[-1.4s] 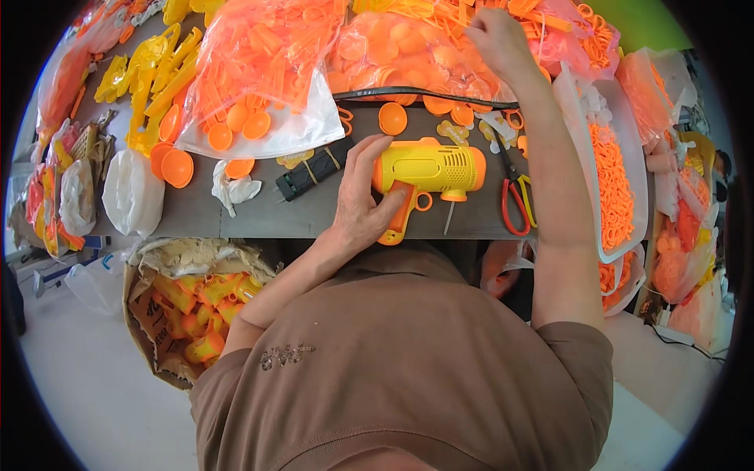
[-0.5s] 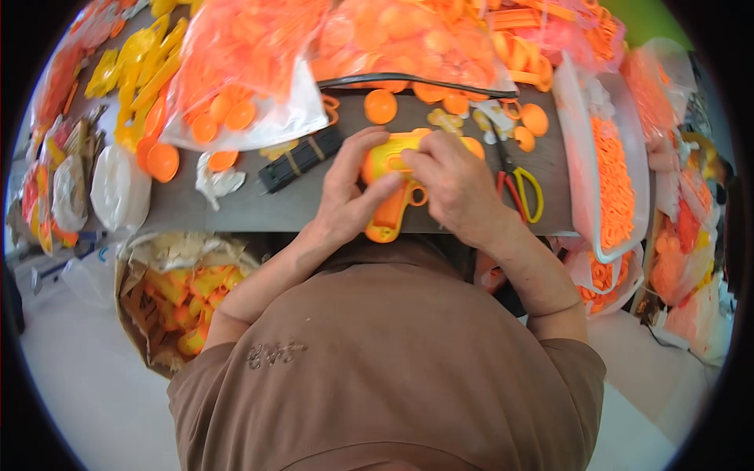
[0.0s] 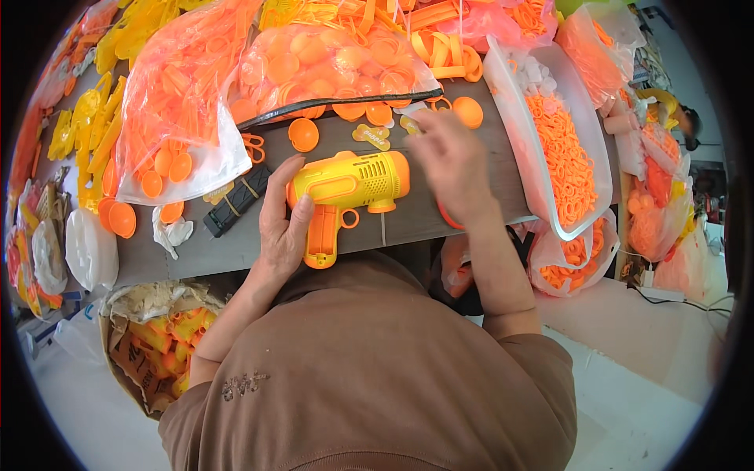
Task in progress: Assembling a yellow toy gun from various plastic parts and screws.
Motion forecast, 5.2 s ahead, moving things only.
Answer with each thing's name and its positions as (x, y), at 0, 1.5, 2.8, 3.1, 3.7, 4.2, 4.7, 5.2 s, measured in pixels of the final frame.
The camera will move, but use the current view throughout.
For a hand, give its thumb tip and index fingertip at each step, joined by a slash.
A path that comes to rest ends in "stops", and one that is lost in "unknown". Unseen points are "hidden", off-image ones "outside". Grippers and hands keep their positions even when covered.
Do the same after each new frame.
yellow and orange toy gun: (348, 186) (345, 185) (331, 190) stops
yellow BUBBLE sticker: (411, 127) (416, 127) (365, 189) (361, 192) (358, 190) (333, 215) (390, 165) (342, 182)
yellow BUBBLE sticker: hidden (423, 125) (366, 164) (359, 171) (293, 172) (326, 188) hidden hidden
left hand: (313, 197)/(302, 165) (324, 206)/(297, 162) (362, 172)/(372, 178) (356, 176)/(358, 194) (282, 183)/(284, 187) (317, 198)/(303, 203) (301, 218)/(287, 218) (307, 231)/(301, 229)
right hand: (410, 148)/(415, 125) (428, 122)/(439, 120) (392, 190)/(386, 179) (399, 178)/(400, 157) (385, 185)/(383, 184) (354, 221)/(357, 202) (403, 180)/(405, 163) (366, 186)/(359, 163)

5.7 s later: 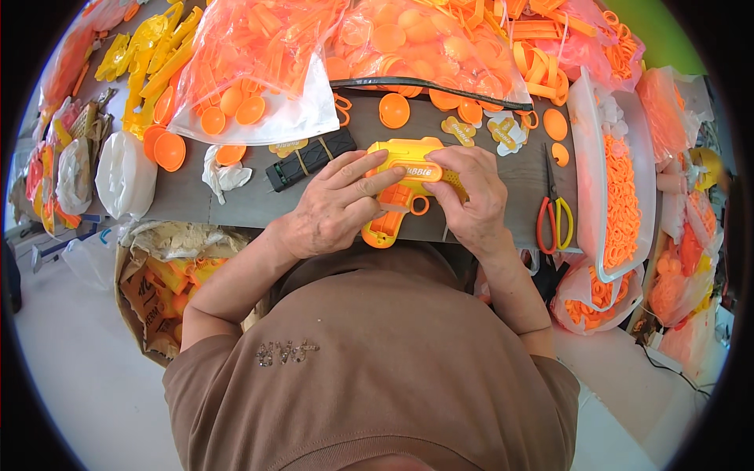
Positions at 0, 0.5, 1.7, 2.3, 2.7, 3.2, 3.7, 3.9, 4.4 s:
yellow and orange toy gun: (417, 173) (418, 170) (466, 173) (444, 173) (438, 175) (433, 176) (432, 174) stops
yellow BUBBLE sticker: hidden hidden (318, 168) (432, 209) (422, 205) (423, 207) (424, 211) (425, 210) (435, 195)
left hand: (377, 208)/(371, 206) (373, 207)/(371, 205) (316, 180)/(316, 180) (413, 210)/(415, 202) (407, 207)/(403, 200) (410, 212)/(406, 203) (403, 212)/(402, 206) (403, 212)/(403, 206) (419, 207)/(405, 212)
right hand: (433, 181)/(436, 156) (440, 199)/(443, 165) (378, 194)/(370, 168) (472, 27)/(475, 21) (473, 16)/(478, 21) (466, 167)/(462, 163) (464, 167)/(466, 164) (461, 171)/(463, 166) (458, 211)/(469, 176)

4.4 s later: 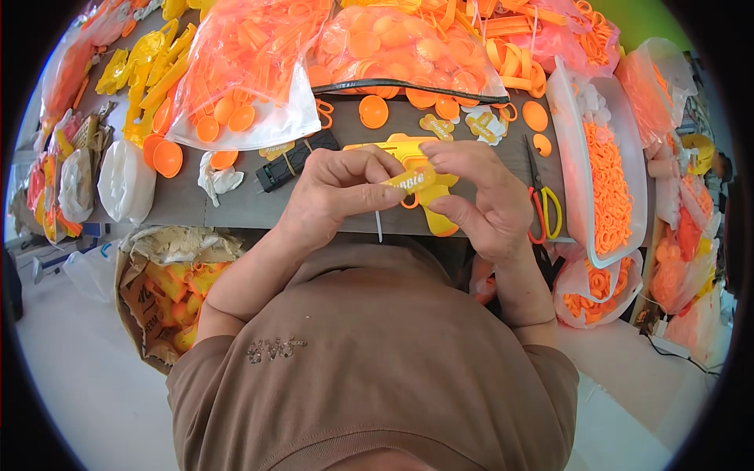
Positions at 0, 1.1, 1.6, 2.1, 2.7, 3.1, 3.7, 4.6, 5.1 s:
yellow and orange toy gun: (408, 157) (421, 165) (417, 164) (418, 163) (417, 163) (416, 163) (416, 164) (425, 179) (324, 244)
orange oval side trim: hidden (427, 167) (426, 167) (426, 167) (426, 167) (425, 168) (426, 169) (438, 189) hidden
yellow BUBBLE sticker: (410, 181) (455, 166) (429, 167) (428, 167) (427, 166) (428, 168) (428, 169) (436, 189) hidden
left hand: (396, 193)/(383, 199) (385, 194)/(408, 166) (387, 196)/(410, 168) (386, 196)/(413, 169) (380, 195)/(414, 169) (385, 195)/(412, 169) (385, 195)/(413, 169) (403, 218)/(404, 140) (345, 274)/(335, 216)
right hand: (434, 196)/(439, 159) (468, 173)/(474, 151) (439, 172)/(447, 150) (442, 172)/(449, 149) (450, 165)/(450, 148) (451, 164)/(447, 159) (448, 162)/(449, 148) (452, 195)/(455, 137) (343, 262)/(323, 203)

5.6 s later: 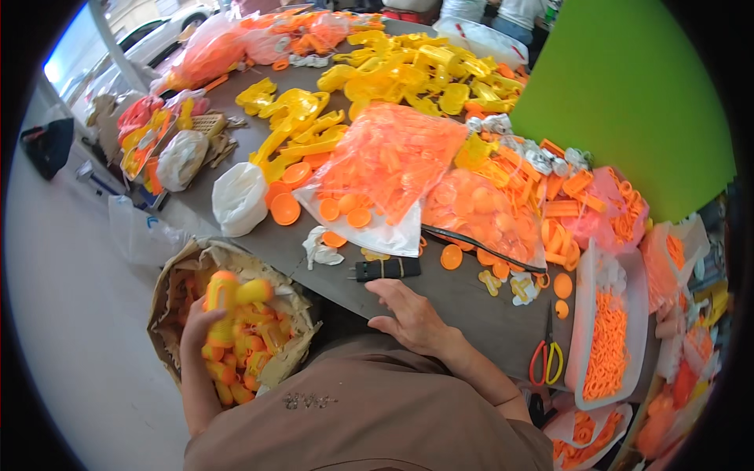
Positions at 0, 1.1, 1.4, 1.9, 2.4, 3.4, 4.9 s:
yellow gun shell half: hidden hidden hidden hidden hidden (343, 80) (464, 289)
left hand: (227, 315)/(231, 297) (254, 303)/(248, 289) (239, 276)/(232, 275) (372, 121)/(371, 112) (366, 100)/(368, 78) (339, 94)/(361, 83) (415, 309)/(425, 309)
right hand: (369, 323)/(371, 286) (454, 332)/(449, 317) (519, 412)/(519, 410) (549, 349)/(548, 343) (457, 308)/(456, 284) (469, 294)/(466, 287) (483, 304)/(498, 291)

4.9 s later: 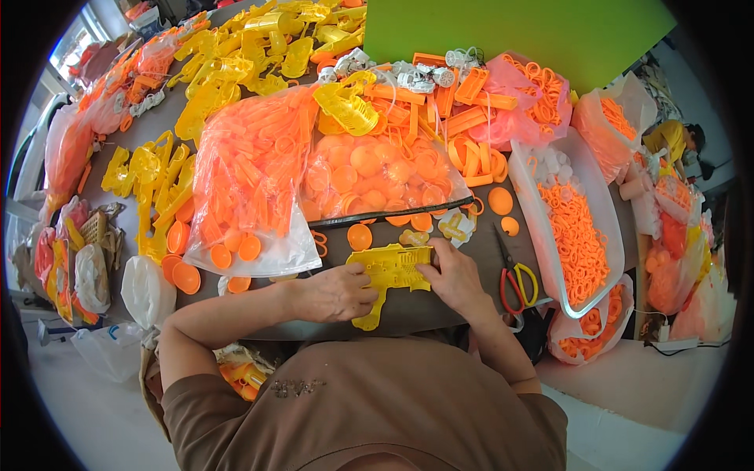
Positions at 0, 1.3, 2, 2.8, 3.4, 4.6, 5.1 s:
white motor unit with wired orange battery box: hidden (353, 61) (384, 59) (378, 59) (419, 51) (409, 47) (382, 53)
white motor unit with wired orange battery box: (415, 78) (416, 89) (431, 108) (469, 47) (415, 104) (394, 88) (402, 81)
left hand: (353, 308)/(362, 303) (398, 159)/(395, 115) (381, 67)/(376, 49) (374, 67)/(374, 64) (414, 55)/(411, 44) (404, 49)/(412, 42) (378, 55)/(381, 50)
right hand: (422, 264)/(431, 243) (437, 72)/(441, 62) (437, 120)/(434, 92) (490, 47)/(482, 45) (438, 87)/(428, 73) (400, 93)/(401, 74) (396, 82)/(414, 75)

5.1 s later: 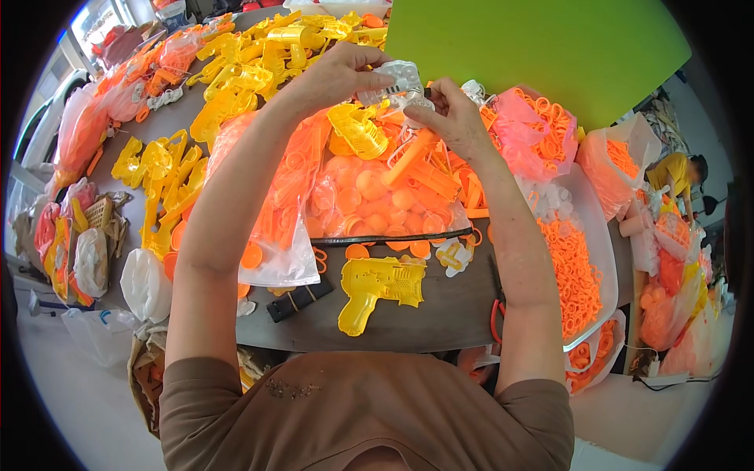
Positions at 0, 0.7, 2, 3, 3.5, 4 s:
white motor unit with wired orange battery box: (397, 81) (402, 87) (400, 82) (385, 90) (378, 103) (370, 121)
left hand: (393, 82)/(396, 77) (396, 87)/(402, 80) (402, 78)/(401, 76) (383, 87)/(386, 83) (378, 103)/(382, 100) (385, 143)/(384, 119)
right hand: (408, 110)/(426, 104) (420, 114)/(421, 107) (398, 123)/(412, 98) (399, 118)/(394, 92) (391, 142)/(389, 109) (400, 145)/(393, 120)

